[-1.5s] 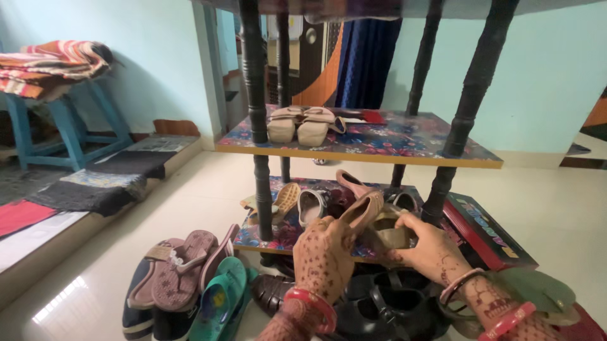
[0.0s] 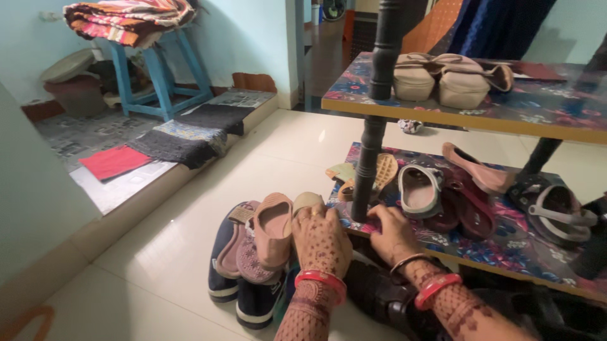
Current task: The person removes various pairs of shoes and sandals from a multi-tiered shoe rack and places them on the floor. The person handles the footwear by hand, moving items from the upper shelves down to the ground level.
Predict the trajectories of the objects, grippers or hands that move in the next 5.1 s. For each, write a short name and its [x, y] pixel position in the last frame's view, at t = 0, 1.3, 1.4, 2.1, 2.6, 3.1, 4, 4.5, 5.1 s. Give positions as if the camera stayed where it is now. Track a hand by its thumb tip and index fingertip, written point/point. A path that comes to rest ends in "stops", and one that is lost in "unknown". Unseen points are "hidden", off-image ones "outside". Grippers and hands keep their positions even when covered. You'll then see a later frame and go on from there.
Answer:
grey clog: [419, 189] [422, 201] [412, 198] [281, 220] [275, 220] [291, 222] stops
tan buckled sandal: [374, 176] [374, 176] [374, 176] [374, 176] [374, 176] [376, 174] [386, 173] [384, 174] [382, 182]
left hand: [341, 229]/[334, 216] [384, 222]/[379, 216] [375, 212]/[371, 210] [290, 223]/[276, 231] [336, 213]/[317, 199] [356, 225]/[340, 201] [359, 228]/[350, 213] stops
right hand: [375, 230]/[370, 212] [444, 207]/[452, 188] [437, 204]/[445, 184] [303, 261]/[301, 244] [360, 222]/[343, 214] [369, 185]/[370, 178] [380, 189]/[384, 187] [362, 209]/[355, 197] [378, 200]/[381, 190]

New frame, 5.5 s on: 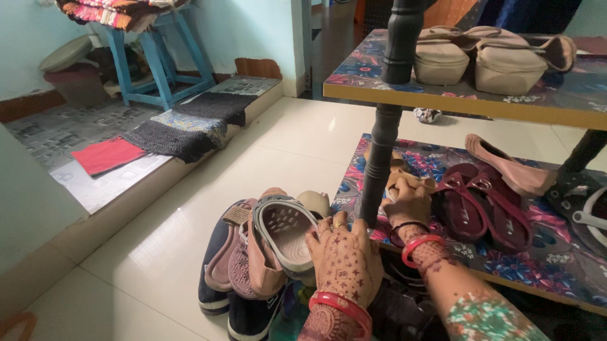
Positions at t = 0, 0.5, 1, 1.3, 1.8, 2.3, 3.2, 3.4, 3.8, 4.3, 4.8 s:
grey clog: [287, 234] [287, 234] [287, 234] [287, 234] [287, 234] [284, 230] [279, 223] [291, 227] stops
tan buckled sandal: [402, 180] [411, 190] [412, 192] [437, 211] [457, 248] [248, 219] [223, 245] [205, 224] [387, 235] [405, 301] [366, 295]
left hand: [373, 247]/[358, 228] [376, 247]/[362, 227] [379, 246]/[366, 231] [417, 258]/[402, 250] [444, 234]/[457, 245] [258, 204]/[269, 211] [249, 250]/[239, 246] [231, 232]/[218, 216] [351, 230]/[355, 204] [393, 297]/[378, 278] [344, 319]/[339, 292]
right hand: [383, 201]/[396, 183] [405, 211]/[416, 204] [401, 211]/[413, 206] [443, 219]/[456, 221] [469, 289]/[481, 260] [319, 259]/[316, 231] [286, 270]/[272, 244] [334, 239]/[324, 210] [422, 233]/[443, 162] [416, 294]/[398, 260] [380, 317]/[363, 291]

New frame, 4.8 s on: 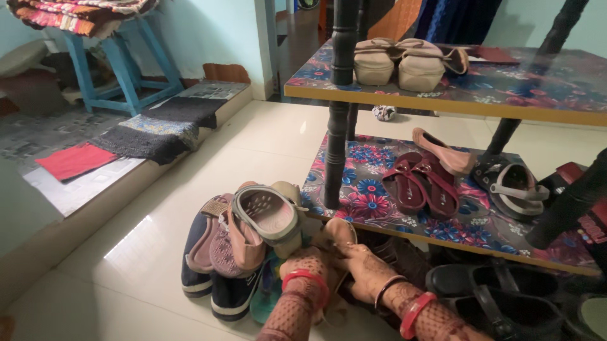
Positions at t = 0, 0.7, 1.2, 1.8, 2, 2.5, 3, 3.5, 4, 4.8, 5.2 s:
tan buckled sandal: [332, 256] [328, 261] [324, 265] stops
maroon thong sandal: [438, 187] [438, 187] [445, 177] [449, 191] [460, 193] [385, 198] [447, 263] [452, 298] stops
maroon thong sandal: [407, 183] [407, 183] [407, 183] [407, 183] [407, 183] [407, 183] [407, 183] [407, 183] [409, 176] [453, 272] [459, 287]
left hand: [318, 289]/[313, 267] [358, 241]/[351, 227] [375, 237]/[365, 220] [386, 230]/[371, 213] [390, 224]/[378, 212] [371, 191]/[368, 193] [410, 260]/[396, 262] [399, 259]/[388, 236] [386, 250]/[378, 225] [416, 296]/[407, 256] [418, 310]/[412, 267]
right hand: [349, 283]/[334, 263] [417, 220]/[418, 200] [428, 199]/[446, 195] [441, 214]/[470, 212] [472, 182]/[456, 195] [406, 231]/[406, 210] [491, 291]/[464, 263] [426, 224]/[424, 218] [403, 209]/[399, 197] [481, 287]/[448, 250] [481, 311]/[450, 267]

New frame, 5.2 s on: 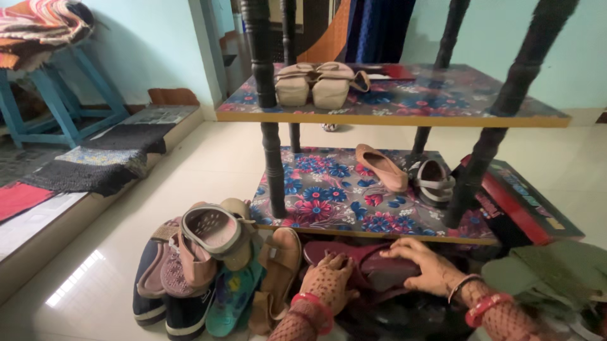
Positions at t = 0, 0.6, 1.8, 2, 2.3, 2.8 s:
maroon thong sandal: [379, 267] [397, 273] [411, 251] stops
left hand: [356, 296]/[351, 259] [365, 286]/[363, 263] [387, 218]/[385, 212] [388, 221]/[376, 194] [387, 215]/[396, 179] [410, 202]/[406, 172]
right hand: [409, 288]/[382, 254] [421, 293]/[401, 263] [398, 223]/[400, 208] [404, 221]/[400, 209] [398, 223]/[400, 208] [395, 225]/[394, 200]

